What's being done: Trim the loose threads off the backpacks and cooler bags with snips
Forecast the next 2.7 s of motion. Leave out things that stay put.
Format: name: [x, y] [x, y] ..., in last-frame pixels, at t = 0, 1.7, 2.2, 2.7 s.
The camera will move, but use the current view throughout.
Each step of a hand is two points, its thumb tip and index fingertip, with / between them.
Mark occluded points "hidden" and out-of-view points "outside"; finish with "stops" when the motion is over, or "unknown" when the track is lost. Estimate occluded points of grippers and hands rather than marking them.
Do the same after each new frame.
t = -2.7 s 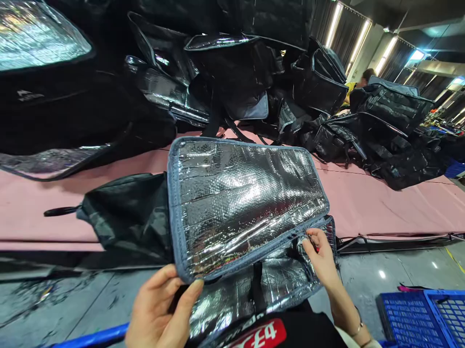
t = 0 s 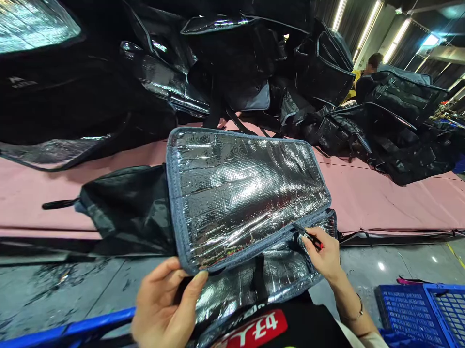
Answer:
black camouflage cooler bag with gray and foil lining: [236, 222] [226, 218] [224, 219] [233, 213]
black thread snips with red tie: [309, 238] [334, 223] [336, 228] [338, 233]
right hand: [305, 240]/[303, 234] [334, 223]/[330, 222] [333, 224]/[332, 224] [330, 232]/[334, 231]

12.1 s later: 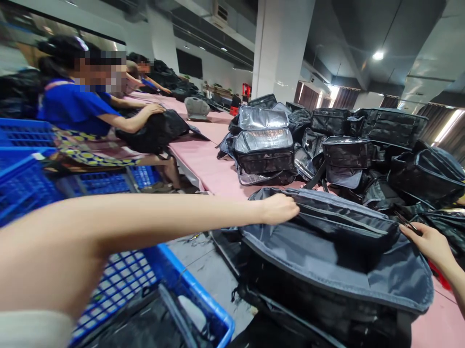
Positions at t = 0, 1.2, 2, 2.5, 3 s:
black camouflage cooler bag with gray and foil lining: [331, 271] [327, 267] [313, 269] stops
black thread snips with red tie: [410, 227] [384, 212] [314, 192] stops
left hand: [294, 216]/[296, 217] [284, 190]/[283, 192] [281, 192]/[283, 195] [282, 193]/[279, 197] [284, 196]/[281, 193]
right hand: [399, 225]/[400, 231] [375, 212]/[371, 210] [312, 194]/[312, 195] stops

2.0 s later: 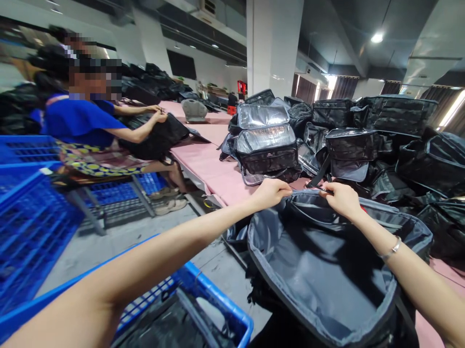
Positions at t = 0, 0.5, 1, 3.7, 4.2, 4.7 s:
black camouflage cooler bag with gray and foil lining: [331, 271] [331, 267] [330, 270] [354, 235] [364, 238] [362, 238]
black thread snips with red tie: [324, 190] [321, 191] [321, 190] [371, 186] [369, 181] [368, 180]
left hand: [290, 192]/[292, 195] [291, 193]/[289, 198] [294, 197]/[291, 194] [270, 256]/[269, 252] unknown
right hand: [322, 192]/[322, 193] [323, 192]/[323, 192] [324, 192]/[323, 190] [365, 186]/[369, 182] [367, 180]/[368, 183] [367, 179]/[369, 181]

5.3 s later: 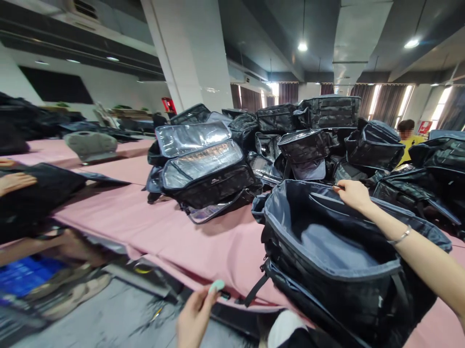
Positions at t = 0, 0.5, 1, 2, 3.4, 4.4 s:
black camouflage cooler bag with gray and foil lining: [349, 261] [363, 296] [347, 290] [347, 295] stops
black thread snips with red tie: [336, 189] [339, 203] [285, 206] [288, 206] [293, 221] [300, 218]
small pale green chalk piece: [217, 286] [310, 235] [281, 236] [275, 208] hidden [277, 207]
left hand: [218, 290]/[215, 289] [308, 244]/[300, 239] [276, 235]/[275, 237] [276, 222]/[279, 216] [280, 211]/[273, 221] [281, 208]/[276, 216]
right hand: [335, 187]/[337, 191] [332, 207]/[335, 210] [282, 214]/[283, 213] [280, 217]/[289, 218] [293, 228]/[296, 221] [296, 228]/[297, 216]

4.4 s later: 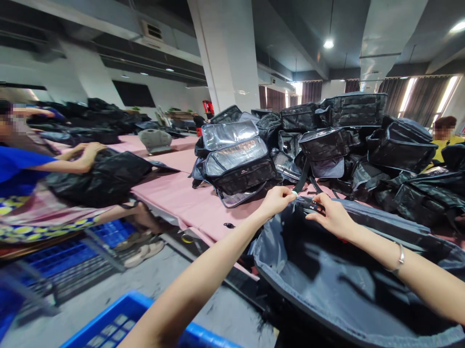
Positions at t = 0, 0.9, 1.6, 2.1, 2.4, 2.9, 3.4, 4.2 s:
black thread snips with red tie: [314, 205] [318, 191] [319, 203] [319, 208] [319, 207] [314, 206] [312, 207] [317, 195]
left hand: [297, 195]/[293, 202] [304, 194]/[303, 198] [305, 198]/[301, 201] [304, 198]/[302, 201] [304, 197]/[301, 202] [304, 198]/[300, 202] [304, 197]/[300, 201] [300, 193]/[301, 194]
right hand: [309, 212]/[311, 203] [316, 192]/[319, 193] [316, 207]/[318, 201] [316, 210]/[318, 205] [315, 210]/[318, 205] [314, 212]/[316, 206] [315, 213]/[314, 207] [315, 199]/[318, 191]

